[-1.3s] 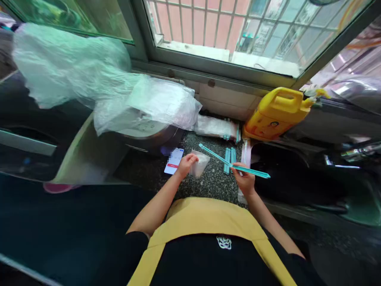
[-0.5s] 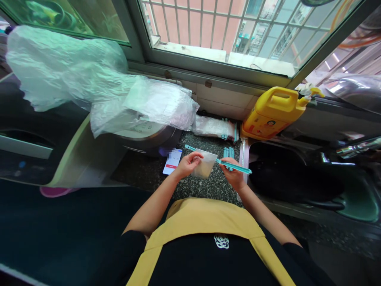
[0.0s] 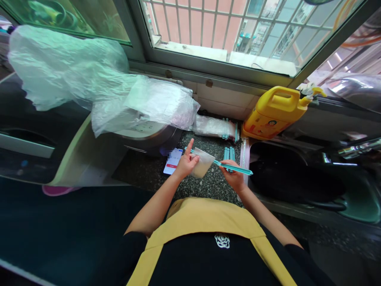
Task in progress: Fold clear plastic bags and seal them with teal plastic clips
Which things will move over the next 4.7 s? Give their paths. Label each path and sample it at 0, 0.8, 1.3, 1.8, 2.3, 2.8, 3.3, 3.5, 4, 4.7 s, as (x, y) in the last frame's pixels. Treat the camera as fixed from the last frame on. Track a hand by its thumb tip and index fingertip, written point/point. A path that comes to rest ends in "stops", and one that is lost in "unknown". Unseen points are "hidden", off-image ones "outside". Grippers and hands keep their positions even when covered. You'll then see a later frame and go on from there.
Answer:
small folded clear plastic bag: (202, 164) (201, 163) (192, 161) (192, 162) (197, 162) (198, 164) (201, 166) (202, 167) (203, 168) (204, 169)
teal plastic sealing clip: (217, 162) (215, 162) (201, 160) (202, 160) (208, 160) (205, 157) (200, 157) (201, 157) stops
left hand: (199, 157)/(191, 140) (200, 155)/(196, 155) (190, 155)/(186, 159) (190, 154)/(186, 159) (194, 154)/(192, 157) (196, 155)/(193, 158) (199, 157)/(197, 158) (200, 158)/(198, 159) (201, 158)/(198, 159) (203, 159)/(201, 160)
right hand: (221, 166)/(220, 165) (219, 166)/(218, 165) (204, 162)/(203, 163) (204, 163)/(204, 162) (210, 163)/(211, 163) (212, 164)/(210, 160) (212, 165)/(211, 163) (212, 164)/(212, 162) (213, 164)/(212, 163) (213, 165)/(214, 164)

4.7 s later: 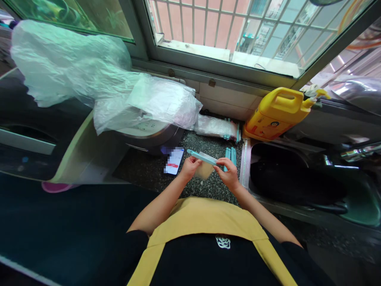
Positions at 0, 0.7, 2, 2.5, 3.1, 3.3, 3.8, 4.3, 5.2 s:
small folded clear plastic bag: (205, 169) (205, 169) (204, 166) (203, 168) (204, 169) (204, 169) (204, 170) (204, 169) (215, 158)
teal plastic sealing clip: (205, 158) (206, 158) (209, 161) (207, 159) (208, 160) (208, 159) (208, 159) (208, 159) (218, 144)
right hand: (214, 165)/(216, 165) (216, 166)/(217, 166) (216, 169)/(217, 167) (209, 166)/(208, 166) (210, 167)/(209, 168) (211, 167)/(209, 167) (210, 167)/(209, 168) (211, 165)/(209, 167) (221, 152)/(220, 153)

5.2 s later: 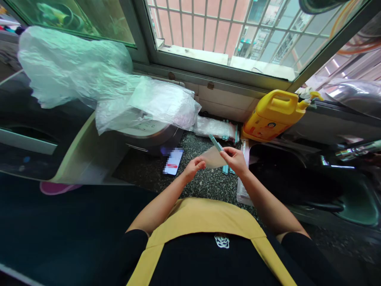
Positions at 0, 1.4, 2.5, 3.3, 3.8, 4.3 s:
small folded clear plastic bag: (213, 158) (212, 148) (211, 152) (222, 131) (224, 127) (222, 127)
teal plastic sealing clip: (217, 145) (214, 138) (212, 142) (234, 126) (234, 122) (231, 125)
left hand: (205, 162)/(207, 162) (204, 136)/(199, 137) (207, 154)/(204, 150) (214, 131)/(213, 132) (216, 123)/(217, 124) (215, 124)/(215, 123)
right hand: (219, 152)/(218, 153) (214, 159)/(216, 164) (216, 145)/(217, 147) (229, 137)/(229, 140) (226, 131)/(229, 133) (225, 135)/(227, 134)

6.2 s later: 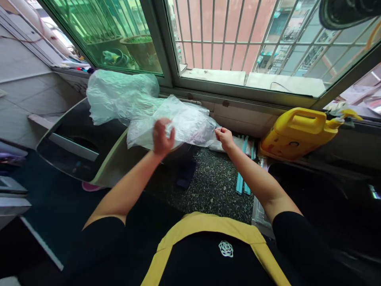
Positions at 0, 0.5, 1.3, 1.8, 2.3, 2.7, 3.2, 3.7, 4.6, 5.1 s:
clear plastic bag: (205, 130) (209, 134) (208, 136) (221, 143) (253, 169) (263, 175) (252, 161) (240, 164) (233, 171) (237, 165)
left hand: (174, 130)/(174, 124) (197, 174)/(200, 172) (164, 113)/(165, 113) (204, 121)/(208, 118) (231, 147)/(237, 148) (231, 168)/(228, 169) (229, 163)/(225, 164) (232, 159)/(227, 161) (210, 154)/(206, 156) (210, 156)/(207, 157)
right hand: (213, 129)/(216, 132) (216, 130)/(218, 132) (218, 131)/(221, 132) (241, 142)/(244, 142) (284, 157)/(287, 158) (294, 158)/(298, 158) (282, 158)/(282, 159) (255, 169)/(255, 173) (256, 165)/(258, 167) (263, 166)/(264, 167)

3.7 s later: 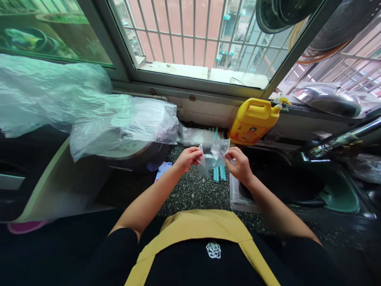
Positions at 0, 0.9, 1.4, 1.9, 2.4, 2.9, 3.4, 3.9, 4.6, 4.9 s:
clear plastic bag: (212, 155) (207, 163) (210, 157) (226, 157) (220, 141) (207, 143) (195, 148) (196, 160) (189, 155) (197, 154)
left hand: (204, 152)/(200, 155) (182, 151)/(179, 154) (183, 153)/(181, 155) (212, 152)/(212, 150) (205, 141)/(201, 143) (191, 140)/(186, 142) (183, 143)/(179, 145) (188, 147)/(186, 150) (186, 141)/(185, 144) (156, 151)/(167, 142)
right hand: (225, 157)/(226, 160) (226, 153)/(228, 155) (232, 152)/(233, 154) (233, 151)/(235, 152) (241, 143)/(224, 149) (229, 165)/(218, 164) (219, 165)/(221, 167) (221, 150)/(221, 147) (196, 151)/(197, 156) (212, 149)/(213, 153)

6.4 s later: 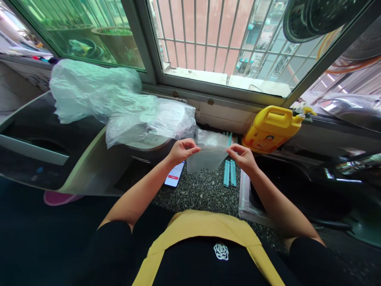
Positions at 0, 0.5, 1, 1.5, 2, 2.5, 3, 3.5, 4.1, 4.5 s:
clear plastic bag: (208, 157) (208, 159) (203, 157) (204, 154) (206, 156) (204, 154) (203, 157) (202, 158) (212, 166) (223, 164)
left hand: (202, 149)/(195, 152) (204, 149)/(196, 150) (200, 147)/(190, 148) (200, 145)/(191, 145) (198, 143)/(192, 143) (198, 139)/(191, 140) (194, 136)/(187, 138) (196, 140)/(190, 141) (188, 170)/(188, 168) (219, 156)/(220, 145)
right hand: (225, 150)/(226, 153) (226, 151)/(228, 154) (222, 151)/(223, 153) (219, 152)/(221, 147) (223, 148)/(223, 147) (213, 154)/(215, 155) (213, 163)/(214, 160) (221, 148)/(218, 150) (222, 154)/(223, 158) (224, 155)/(227, 160)

